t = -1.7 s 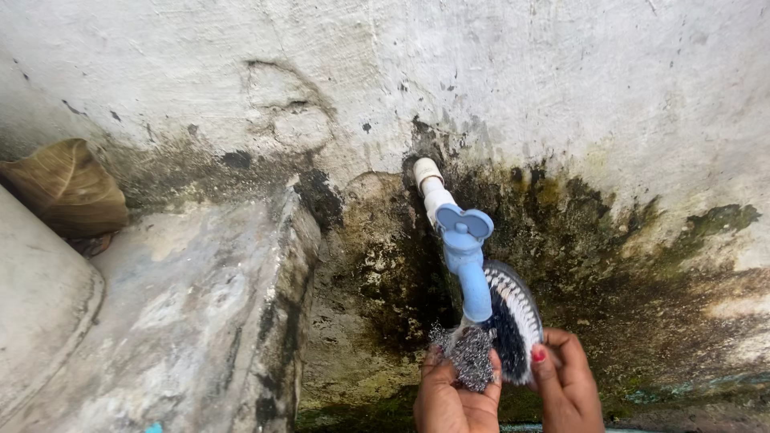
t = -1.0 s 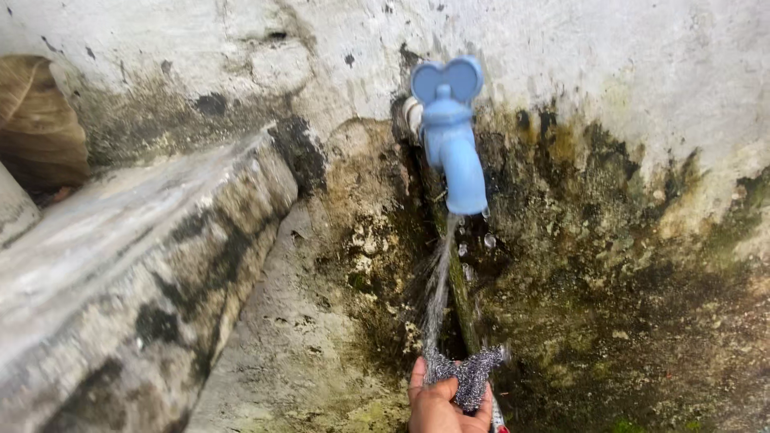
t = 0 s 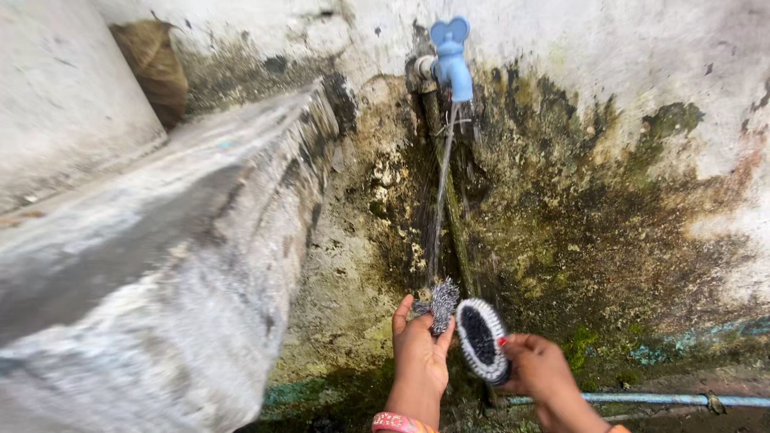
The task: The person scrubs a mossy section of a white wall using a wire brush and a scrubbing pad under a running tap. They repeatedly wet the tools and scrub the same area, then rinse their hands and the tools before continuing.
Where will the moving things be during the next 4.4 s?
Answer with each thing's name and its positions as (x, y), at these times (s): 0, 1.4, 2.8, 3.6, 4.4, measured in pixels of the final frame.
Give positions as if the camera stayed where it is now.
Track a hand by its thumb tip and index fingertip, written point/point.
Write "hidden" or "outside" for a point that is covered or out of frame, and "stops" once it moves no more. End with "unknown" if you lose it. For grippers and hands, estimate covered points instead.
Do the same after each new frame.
steel wool scrubbing pad: (440, 306) (429, 233) (471, 124) (470, 145) (448, 279)
black oval scrub brush with white bristles: (482, 340) (167, 137) stops
blue plastic tap with heart-shaped handle: (450, 48) (450, 48) (439, 69) (446, 96) (437, 70)
left hand: (426, 318)/(413, 301) (435, 242)/(414, 226) (437, 22)/(433, 42) (444, 46)/(442, 59) (471, 45)/(434, 61)
right hand: (508, 345)/(499, 348) (445, 200)/(445, 187) (470, 115)/(484, 96) (474, 141)/(481, 121) (443, 273)/(450, 258)

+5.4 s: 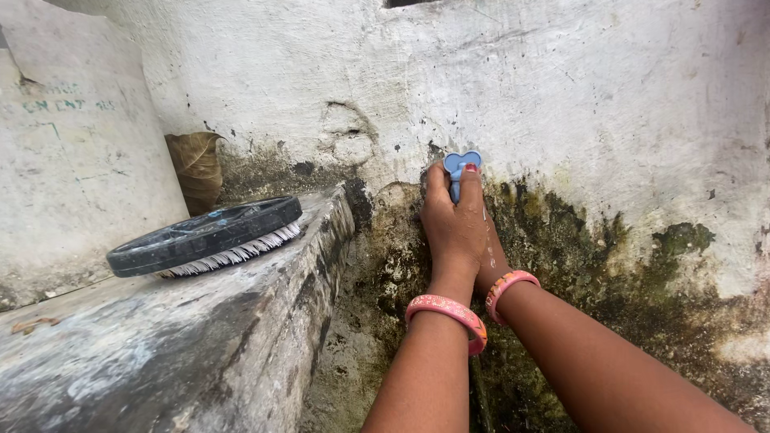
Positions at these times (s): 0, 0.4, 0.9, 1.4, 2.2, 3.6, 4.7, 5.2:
left hand: (470, 168)/(464, 163) (478, 176)/(475, 170) (475, 172)/(476, 168) (475, 175)/(477, 166) (473, 174)/(475, 164) (472, 178)/(478, 168) (478, 307)/(457, 305) (461, 298)/(460, 294)
right hand: (447, 218)/(454, 188) (466, 198)/(463, 202) (462, 269)/(452, 255) (462, 300)/(454, 286) (465, 265)/(459, 252) (481, 351)/(466, 335) (486, 353)/(475, 339) (487, 370)/(486, 355)

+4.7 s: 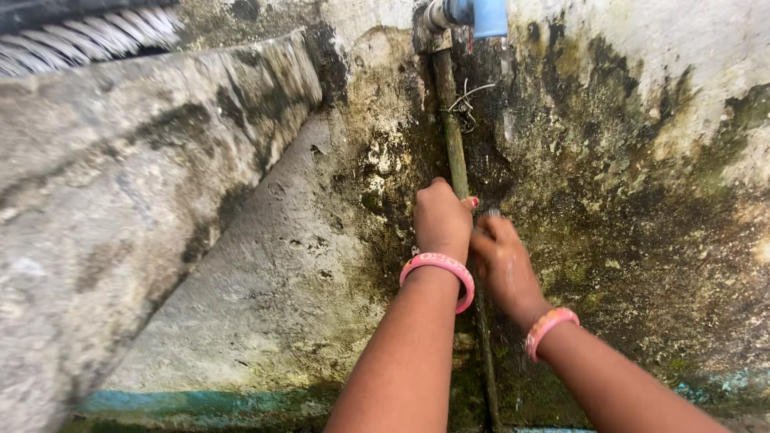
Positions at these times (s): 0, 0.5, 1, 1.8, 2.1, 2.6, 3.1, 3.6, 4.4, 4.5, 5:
steel wool scrubbing pad: (490, 216) hidden hidden hidden (450, 139) (472, 121) (501, 99) hidden hidden hidden hidden
blue plastic tap with heart-shaped handle: (479, 10) (479, 10) (479, 10) (479, 10) (479, 10) (479, 10) (479, 10) outside outside stops
left hand: (475, 201)/(450, 199) (455, 191)/(454, 188) (450, 189)/(451, 187) (472, 196)/(456, 187) (449, 157)/(441, 166) (464, 150)/(437, 113) (392, 46)/(396, 41) outside outside outside outside
right hand: (480, 256)/(469, 239) (480, 275)/(480, 258) (486, 343)/(486, 337) (481, 312)/(478, 309) (473, 147)/(459, 132) (471, 267)/(459, 255) (509, 105)/(505, 83) (467, 76)/(465, 32) (532, 105)/(526, 90) (532, 76)/(526, 52) (459, 76)/(461, 76)

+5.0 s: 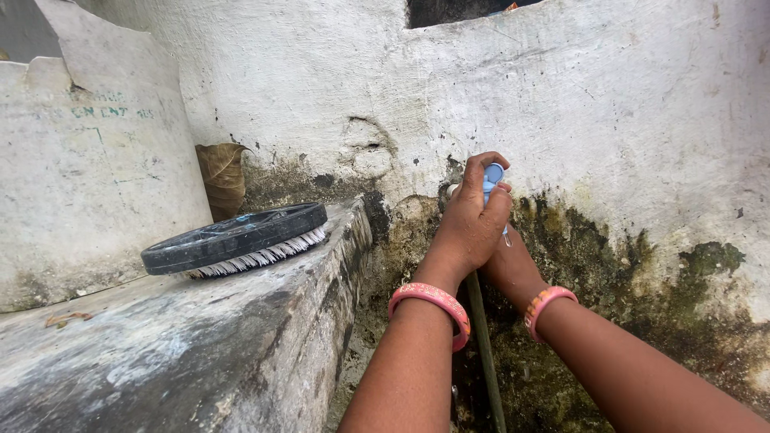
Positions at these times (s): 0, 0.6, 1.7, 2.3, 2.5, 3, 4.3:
right hand: (477, 236)/(477, 233) (479, 239)/(479, 234) (481, 327)/(470, 312) (489, 348)/(478, 326) (479, 330)/(476, 308) (480, 306)/(478, 290) (486, 309)/(472, 295)

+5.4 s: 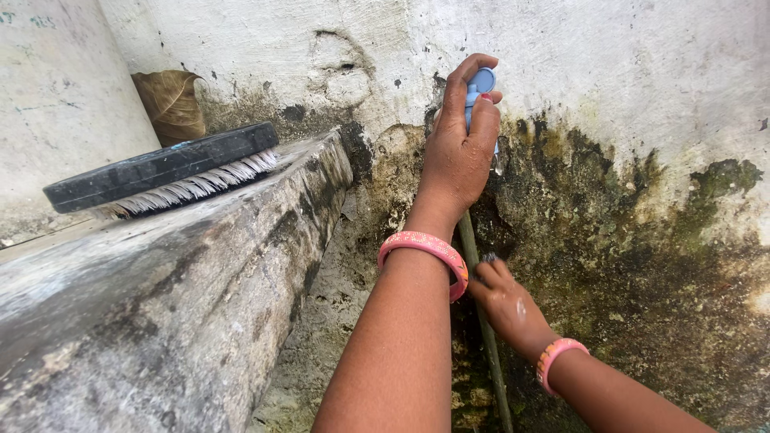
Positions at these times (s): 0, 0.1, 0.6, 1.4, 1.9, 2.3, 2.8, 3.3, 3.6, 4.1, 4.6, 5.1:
steel wool scrubbing pad: (486, 261) hidden hidden hidden (485, 210) (484, 237) (484, 269) (483, 299) (475, 233) stops
right hand: (485, 299)/(467, 283) (489, 298)/(466, 285) (492, 304)/(475, 294) (484, 301)/(471, 285) (471, 240)/(466, 230) (480, 216)/(479, 206) (481, 268)/(477, 258) (487, 314)/(485, 305) (479, 263)/(476, 252) (481, 315)/(477, 304) (489, 307)/(477, 287) (482, 271)/(472, 255)

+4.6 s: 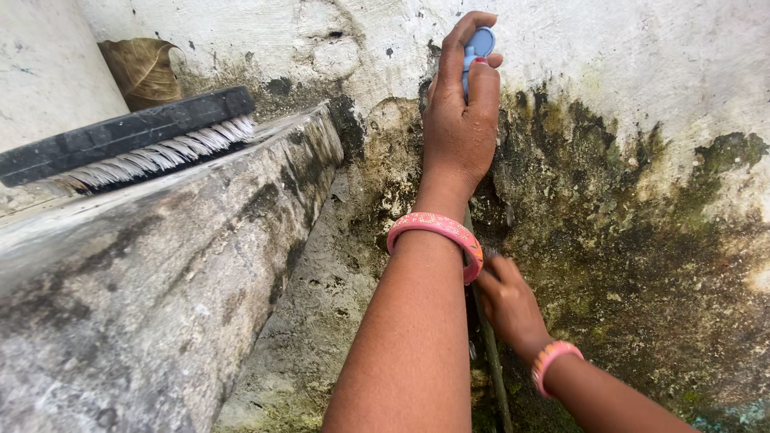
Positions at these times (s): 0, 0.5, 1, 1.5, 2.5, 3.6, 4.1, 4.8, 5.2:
blue plastic tap with heart-shaped handle: (476, 52) (480, 51) (480, 46) (478, 48) (468, 75) stops
left hand: (480, 68)/(487, 21) (483, 68)/(491, 19) (481, 67)/(491, 18) (479, 66)/(489, 15) (486, 82)/(436, 93) (474, 73)/(432, 87) (481, 80)/(430, 93) (478, 87)/(432, 95) (407, 67)/(418, 94)
right hand: (484, 291)/(473, 270) (478, 254)/(468, 238) (478, 219)/(472, 201) (484, 232)/(476, 218) (479, 177)/(482, 166) (460, 134)/(462, 119) (483, 107)/(483, 95) (475, 141)/(470, 132) (440, 148)/(416, 117)

